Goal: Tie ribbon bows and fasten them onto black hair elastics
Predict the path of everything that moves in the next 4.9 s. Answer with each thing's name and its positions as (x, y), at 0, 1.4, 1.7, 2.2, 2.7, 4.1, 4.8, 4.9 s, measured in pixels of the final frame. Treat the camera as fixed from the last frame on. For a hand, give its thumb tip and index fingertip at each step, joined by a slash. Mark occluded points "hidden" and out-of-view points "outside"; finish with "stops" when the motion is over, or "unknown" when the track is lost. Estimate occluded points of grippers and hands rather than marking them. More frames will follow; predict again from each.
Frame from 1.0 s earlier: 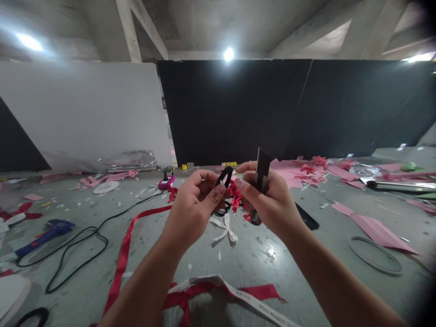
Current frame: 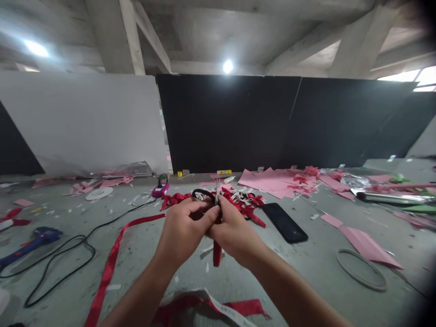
black hair elastic: (203, 195) (200, 206) (203, 218) (208, 198) (210, 189) (216, 214) (219, 212) (219, 210)
red and black utility knife: (217, 232) (187, 198) (185, 201) (185, 195) (204, 203) (209, 210) stops
left hand: (217, 208)/(216, 215) (204, 202)/(201, 198) (200, 200)/(198, 206) (191, 196)/(197, 181) (206, 210)/(205, 178) (207, 214)/(213, 181) stops
right hand: (204, 226)/(202, 208) (202, 203)/(197, 207) (204, 205)/(201, 218) (217, 192)/(218, 198) (219, 193)/(218, 196) (216, 201)/(223, 209) (219, 201)/(224, 207) (220, 199)/(225, 207)

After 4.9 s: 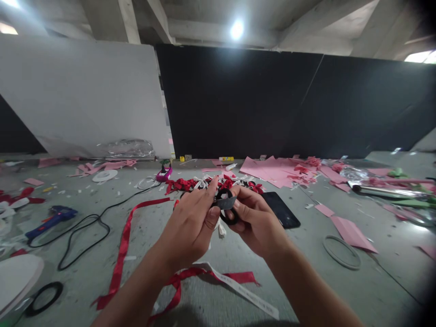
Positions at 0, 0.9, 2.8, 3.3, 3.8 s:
black hair elastic: (228, 209) (217, 213) (218, 228) (219, 241) (231, 239)
red and black utility knife: (217, 205) (193, 209) hidden outside hidden
left hand: (217, 210)/(222, 179) (215, 206)/(212, 214) unknown
right hand: (229, 200)/(233, 206) (217, 201)/(218, 212) (207, 242)/(213, 237) (221, 231)/(211, 228) (230, 239)/(238, 242)

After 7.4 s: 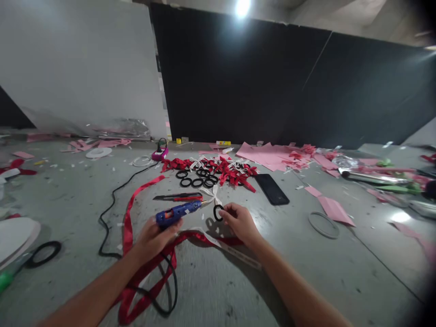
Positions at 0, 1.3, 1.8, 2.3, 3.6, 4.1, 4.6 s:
black hair elastic: (219, 213) (212, 221) (212, 220) stops
blue hot glue gun: (177, 213) (185, 223) (183, 224) (183, 225) hidden hidden hidden
left hand: (180, 224)/(179, 229) (188, 229)/(188, 231) (187, 231)/(189, 232) (187, 233)/(189, 231) unknown
right hand: (219, 212)/(222, 216) (216, 219)/(221, 215) (216, 218)/(224, 217) (215, 220)/(224, 217) (217, 220)/(225, 215) (217, 215)/(228, 213) (218, 215)/(227, 212)

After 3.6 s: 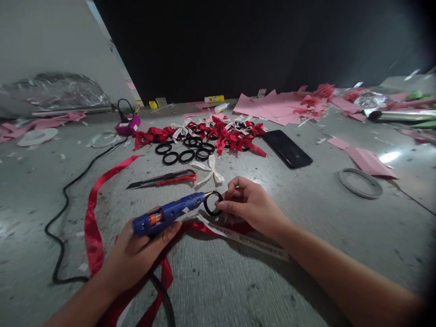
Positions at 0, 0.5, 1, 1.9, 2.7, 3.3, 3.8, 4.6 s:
black hair elastic: (213, 203) (212, 203) (214, 202) (226, 182) (242, 165) (232, 172) (232, 175) (233, 177)
white ribbon bow: (210, 172) (210, 172) (210, 172) (210, 172) (222, 169) (234, 182) (232, 184) (234, 186)
right hand: (219, 205)/(231, 196) (219, 200)/(234, 192) (220, 199)/(233, 190) (233, 181)/(247, 180) (249, 165)/(258, 164) (238, 180)/(246, 171) (237, 182)/(244, 177) (241, 185)/(243, 182)

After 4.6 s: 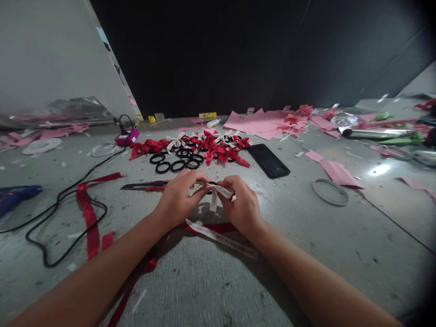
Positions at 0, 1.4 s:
right hand: (221, 192)/(222, 189) (216, 191)/(229, 182)

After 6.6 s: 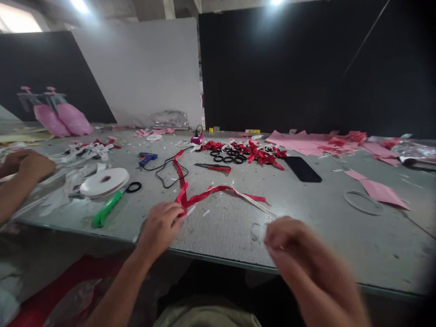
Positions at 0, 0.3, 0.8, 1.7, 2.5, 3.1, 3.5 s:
long red satin ribbon: (183, 195) (184, 198) (181, 208) (217, 188) (254, 184) (237, 185) (231, 185)
left hand: (184, 215)/(185, 213) (202, 239)/(205, 233) (192, 189)/(184, 192) (217, 192)/(213, 180) (245, 196)/(250, 188) (238, 182)/(241, 171) (237, 180)/(234, 168)
right hand: (277, 251)/(274, 254) (206, 226)/(195, 216) (216, 216)/(218, 197) (228, 175)/(220, 171) (295, 158)/(289, 154) (242, 186)/(239, 169) (240, 181)/(236, 179)

